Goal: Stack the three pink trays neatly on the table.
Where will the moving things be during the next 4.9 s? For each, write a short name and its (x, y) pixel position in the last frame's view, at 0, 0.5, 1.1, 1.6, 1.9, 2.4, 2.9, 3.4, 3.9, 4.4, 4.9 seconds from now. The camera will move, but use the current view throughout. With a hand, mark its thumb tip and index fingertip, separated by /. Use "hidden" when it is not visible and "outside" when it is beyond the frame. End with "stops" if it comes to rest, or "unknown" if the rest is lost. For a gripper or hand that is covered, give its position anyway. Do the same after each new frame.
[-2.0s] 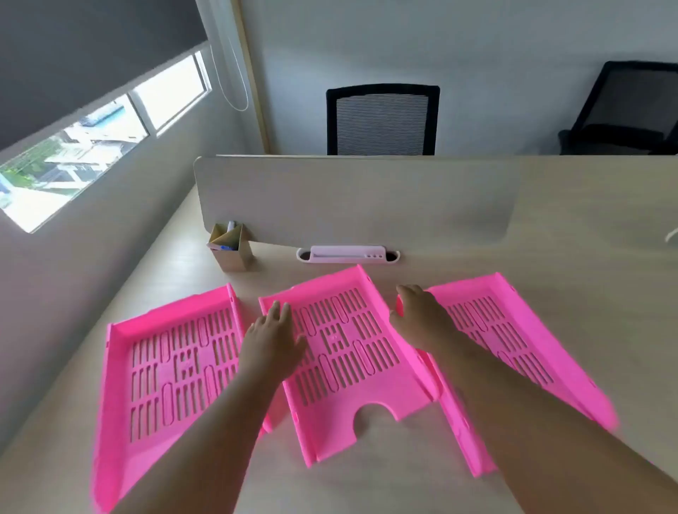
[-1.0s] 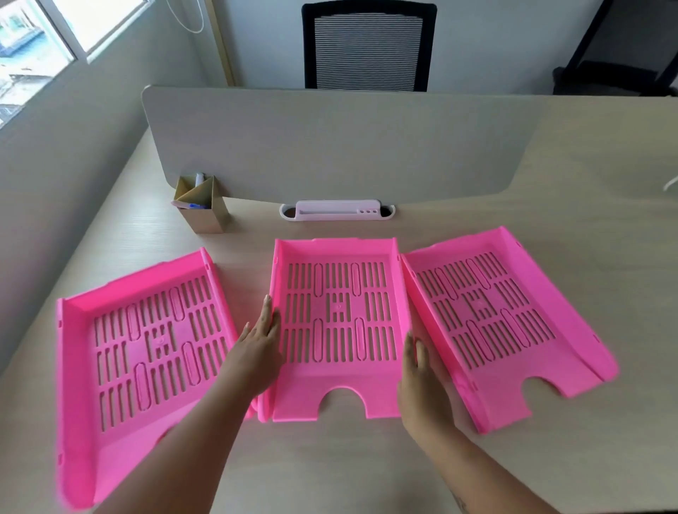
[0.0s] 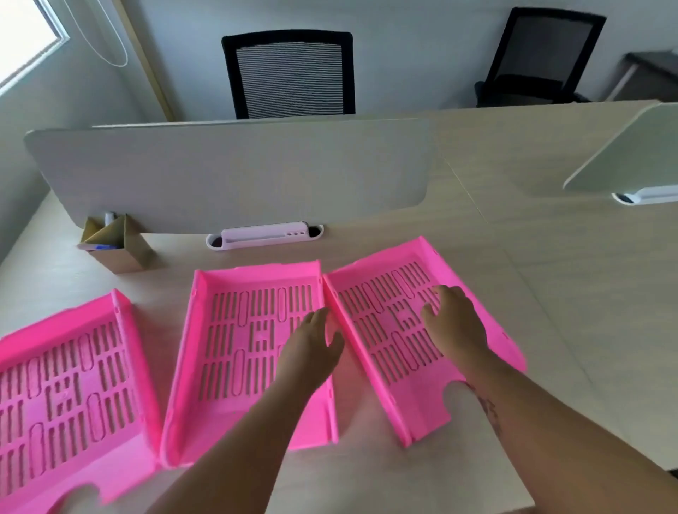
pink plastic paper tray: (64, 396) (64, 396) (64, 396) (64, 396) (64, 396) (64, 396) (64, 396) (60, 398) (67, 372) (271, 268) (344, 300)
pink plastic paper tray: (261, 337) (261, 337) (261, 337) (261, 337) (253, 332) (303, 326) (333, 330) stops
pink plastic paper tray: (404, 316) (408, 318) (289, 293) (252, 328) (247, 323) (303, 317) (335, 319) stops
left hand: (338, 331)/(328, 308) (367, 361)/(366, 356) (196, 311)/(201, 310) (167, 360)/(178, 360) (168, 349)/(175, 379) (225, 324)/(245, 353) (192, 317)/(190, 322) outside outside (152, 326)/(166, 327) (243, 336)/(250, 345)
right hand: (429, 302)/(435, 294) (480, 305)/(480, 311) (369, 290)/(372, 294) (326, 325)/(328, 328) (319, 318)/(325, 320) (372, 328)/(375, 327) (330, 298)/(344, 270) (107, 385)/(118, 349) (126, 362)/(125, 361) (344, 304)/(349, 297) (419, 353)/(421, 349)

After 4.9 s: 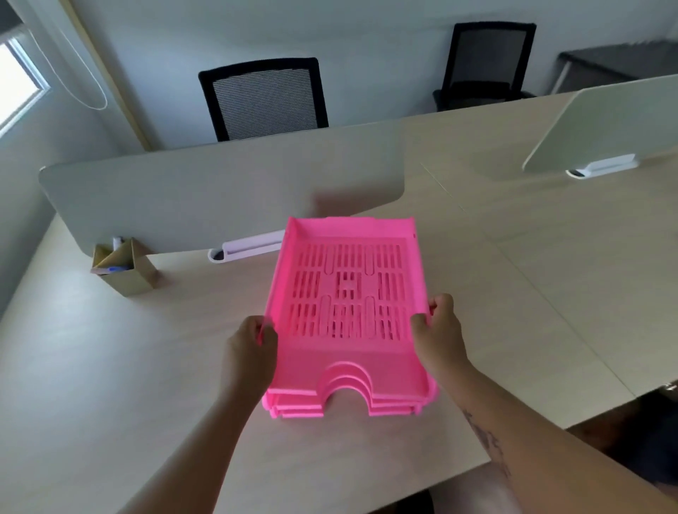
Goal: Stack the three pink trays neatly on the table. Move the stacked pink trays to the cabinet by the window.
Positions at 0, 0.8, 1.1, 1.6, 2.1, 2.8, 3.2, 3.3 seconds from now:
pink plastic paper tray: (346, 286) (342, 284) (341, 284) (340, 284) (303, 312) (122, 380) hidden hidden
pink plastic paper tray: (346, 311) (346, 311) (341, 309) (342, 308) (317, 332) (198, 412) outside hidden
pink plastic paper tray: (346, 299) (346, 299) (341, 296) (340, 296) (309, 322) (162, 396) outside hidden
left hand: (262, 324)/(270, 331) (270, 323)/(273, 335) (284, 375)/(279, 359) (276, 376)/(287, 370) (326, 439)/(312, 429) outside unknown
right hand: (420, 315)/(422, 311) (413, 309)/(410, 292) (406, 353)/(410, 334) (402, 363)/(402, 354) (411, 343)/(398, 339) (294, 328)/(277, 333) outside outside

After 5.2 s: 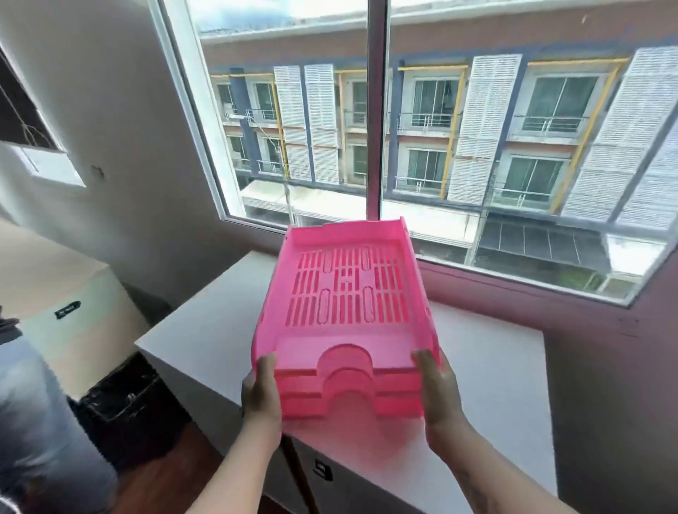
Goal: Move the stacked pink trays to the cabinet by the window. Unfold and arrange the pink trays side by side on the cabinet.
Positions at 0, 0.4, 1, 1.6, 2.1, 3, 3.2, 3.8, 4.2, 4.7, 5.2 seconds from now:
pink plastic paper tray: (347, 281) (338, 280) (342, 283) (221, 258) (251, 275) (255, 282) stops
pink plastic paper tray: (349, 320) (344, 318) (342, 324) (342, 324) (342, 324) (342, 324) (342, 324) (342, 324) (342, 324) (347, 323) (367, 317)
pink plastic paper tray: (347, 301) (345, 300) (348, 305) (348, 305) (348, 305) (348, 305) (348, 305) (422, 310) (514, 356) (493, 367) (491, 366)
left hand: (273, 352)/(281, 358) (260, 335)/(275, 328) (273, 287)/(286, 289) (146, 259)/(162, 254) (194, 266)/(207, 264) (262, 221)/(265, 218) (292, 253)/(292, 256) (348, 285)/(344, 285) (443, 320)/(441, 324) (395, 344)/(380, 336) (398, 371)/(394, 336)
right hand: (414, 352)/(409, 336) (387, 351)/(398, 339) (405, 300)/(396, 299) (252, 275)/(251, 275) (267, 296)/(268, 296) (342, 239)/(351, 241) (404, 282)/(412, 287) (506, 329)/(498, 337) (633, 403)/(619, 406) (564, 391)/(594, 378) (457, 396)/(483, 372)

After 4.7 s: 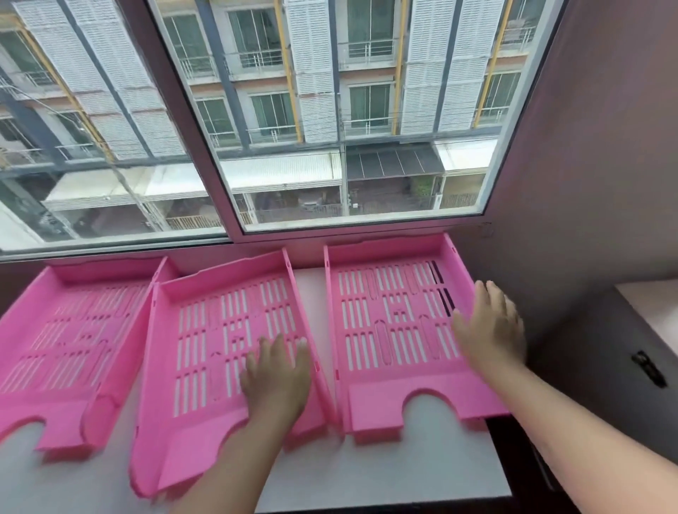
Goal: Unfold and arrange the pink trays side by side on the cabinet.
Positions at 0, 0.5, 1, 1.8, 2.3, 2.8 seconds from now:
pink plastic paper tray: (87, 335) (87, 335) (87, 335) (87, 335) (87, 335) (104, 331)
pink plastic paper tray: (237, 337) (258, 320) (256, 319) (239, 321) (233, 324) (232, 323)
pink plastic paper tray: (397, 309) (395, 309) (394, 307) (379, 310) stops
left hand: (299, 340)/(281, 333) (312, 366)/(296, 327) (285, 367)/(274, 333) (266, 370)/(253, 334) (185, 345)/(159, 314) (152, 369)/(142, 329)
right hand: (460, 314)/(477, 290) (377, 361)/(391, 324) (362, 365)/(370, 333) (463, 345)/(458, 326) (331, 329)/(359, 293) (302, 357)/(306, 309)

